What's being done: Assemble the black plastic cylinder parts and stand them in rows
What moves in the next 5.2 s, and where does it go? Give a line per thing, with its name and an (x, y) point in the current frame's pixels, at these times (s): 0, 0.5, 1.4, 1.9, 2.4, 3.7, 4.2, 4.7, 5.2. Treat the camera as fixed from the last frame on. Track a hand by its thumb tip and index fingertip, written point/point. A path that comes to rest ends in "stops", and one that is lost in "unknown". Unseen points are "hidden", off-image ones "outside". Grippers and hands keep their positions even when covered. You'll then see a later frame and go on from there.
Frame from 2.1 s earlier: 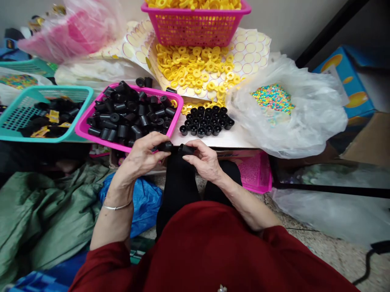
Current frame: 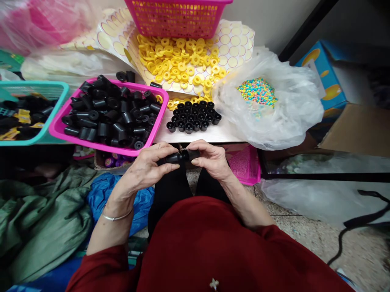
black plastic cylinder sleeve: (191, 155) (191, 160) (171, 138) (175, 133) stops
black plastic cylinder insert: (174, 158) (177, 160) (171, 138) hidden hidden hidden hidden hidden hidden
black plastic cylinder sleeve: hidden hidden hidden hidden (137, 133) (164, 138) (164, 137) (167, 138) (167, 140)
left hand: (181, 164)/(180, 154) (183, 165)/(177, 156) (176, 137)/(173, 135) (160, 147)/(153, 144) (129, 140)/(122, 137) (124, 137)/(132, 134) (125, 139)/(133, 137) (124, 141)/(132, 134) (122, 141)/(128, 139)
right hand: (191, 163)/(190, 150) (186, 166)/(183, 155) (187, 150)/(189, 150) (183, 148)/(184, 151) (137, 138)/(134, 136) (161, 142)/(166, 135) (161, 143)/(167, 136) stops

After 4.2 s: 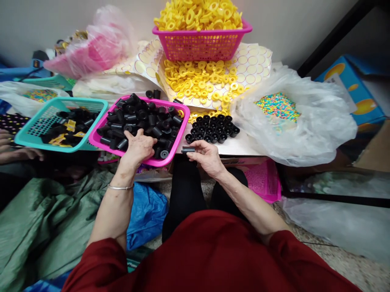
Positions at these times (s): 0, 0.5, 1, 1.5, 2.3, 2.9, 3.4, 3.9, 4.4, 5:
black plastic cylinder sleeve: (188, 149) (191, 150) (191, 152) (190, 153) (196, 153) (202, 153) (204, 153) (214, 163) (216, 162) (230, 141)
black plastic cylinder insert: hidden hidden hidden (152, 137) (176, 154) (182, 155) (188, 158) (208, 163) (214, 162) (229, 142)
left hand: (150, 149)/(156, 146) (149, 150)/(156, 144) (147, 150)/(151, 148) (158, 141)/(153, 135) (178, 157)/(182, 151) (184, 157)/(187, 157) (198, 163)/(196, 148) (208, 168)/(210, 163) (209, 167)/(220, 155) (152, 133)/(151, 132)
right hand: (186, 155)/(190, 148) (188, 153)/(192, 147) (187, 156)/(192, 149) (193, 155)/(194, 147) (194, 158)/(197, 147) (200, 157)/(202, 148) (204, 155)/(204, 147) (216, 164)/(210, 159) (214, 168)/(210, 159) (225, 143)/(227, 139)

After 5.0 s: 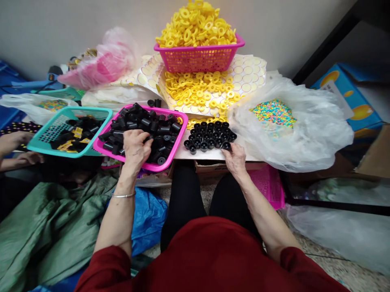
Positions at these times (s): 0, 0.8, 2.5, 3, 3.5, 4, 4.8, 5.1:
black plastic cylinder sleeve: hidden (160, 132) (204, 166) (203, 168) (203, 168) (207, 166) stops
left hand: (152, 139)/(151, 138) (165, 135)/(163, 126) (172, 129)/(174, 126) (175, 131)/(172, 126) (168, 136)/(170, 133) (167, 128)/(164, 121) (156, 136)/(165, 135) (168, 131)/(170, 128)
right hand: (223, 149)/(225, 144) (222, 156)/(223, 155) (202, 173)/(205, 165) (201, 174)/(202, 166) (202, 174)/(203, 166) (205, 172)/(207, 165) stops

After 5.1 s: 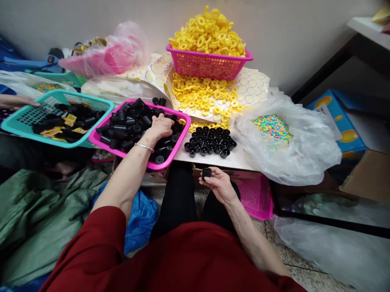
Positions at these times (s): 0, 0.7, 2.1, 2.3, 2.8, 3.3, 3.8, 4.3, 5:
left hand: (169, 131)/(172, 128) (168, 133)/(170, 132) (165, 105)/(161, 102) (163, 113)/(160, 109) (170, 130)/(169, 128) (170, 127)/(168, 123) (173, 124)/(167, 121) (162, 120)/(156, 116) (154, 135)/(157, 133)

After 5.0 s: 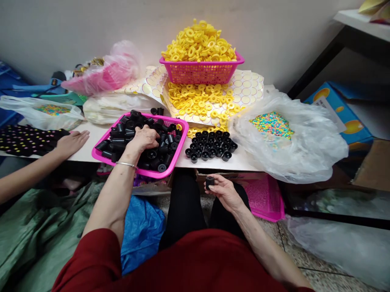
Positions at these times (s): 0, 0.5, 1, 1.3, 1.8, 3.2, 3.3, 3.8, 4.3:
black plastic cylinder sleeve: (210, 182) (214, 177) (224, 171) (222, 175) (218, 177) (213, 162) (212, 162) (218, 157) (218, 157)
black plastic cylinder insert: hidden (153, 131) (207, 177) (209, 182) (215, 181) hidden hidden hidden hidden
left hand: (154, 144)/(157, 142) (163, 134)/(157, 118) (219, 186)/(211, 172) (222, 191)/(213, 177) (222, 188)/(217, 174) (218, 165)/(217, 159) (218, 167)/(217, 161) (138, 129)/(138, 127) (145, 129)/(141, 127)
right hand: (209, 187)/(209, 177) (215, 180)/(215, 172) (231, 175)/(227, 164) (227, 181)/(226, 169) (221, 183)/(224, 173) (220, 175)/(221, 176) (220, 176)/(221, 176) (217, 179)/(219, 182) (217, 181)/(219, 183)

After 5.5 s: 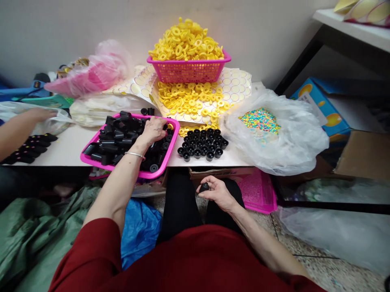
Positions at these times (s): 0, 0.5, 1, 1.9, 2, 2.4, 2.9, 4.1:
black plastic cylinder sleeve: (204, 187) (206, 183) (219, 181) (215, 183) (211, 183) (205, 181) (200, 166) hidden
black plastic cylinder insert: hidden (155, 120) (200, 180) (200, 181) (202, 182) (201, 181) (200, 166) hidden
right hand: (199, 195)/(201, 184) (203, 190)/(200, 178) (215, 186)/(213, 174) (211, 187)/(206, 175) (210, 189)/(206, 175) (209, 192)/(203, 182) (217, 172)/(219, 166) (195, 152)/(217, 139)

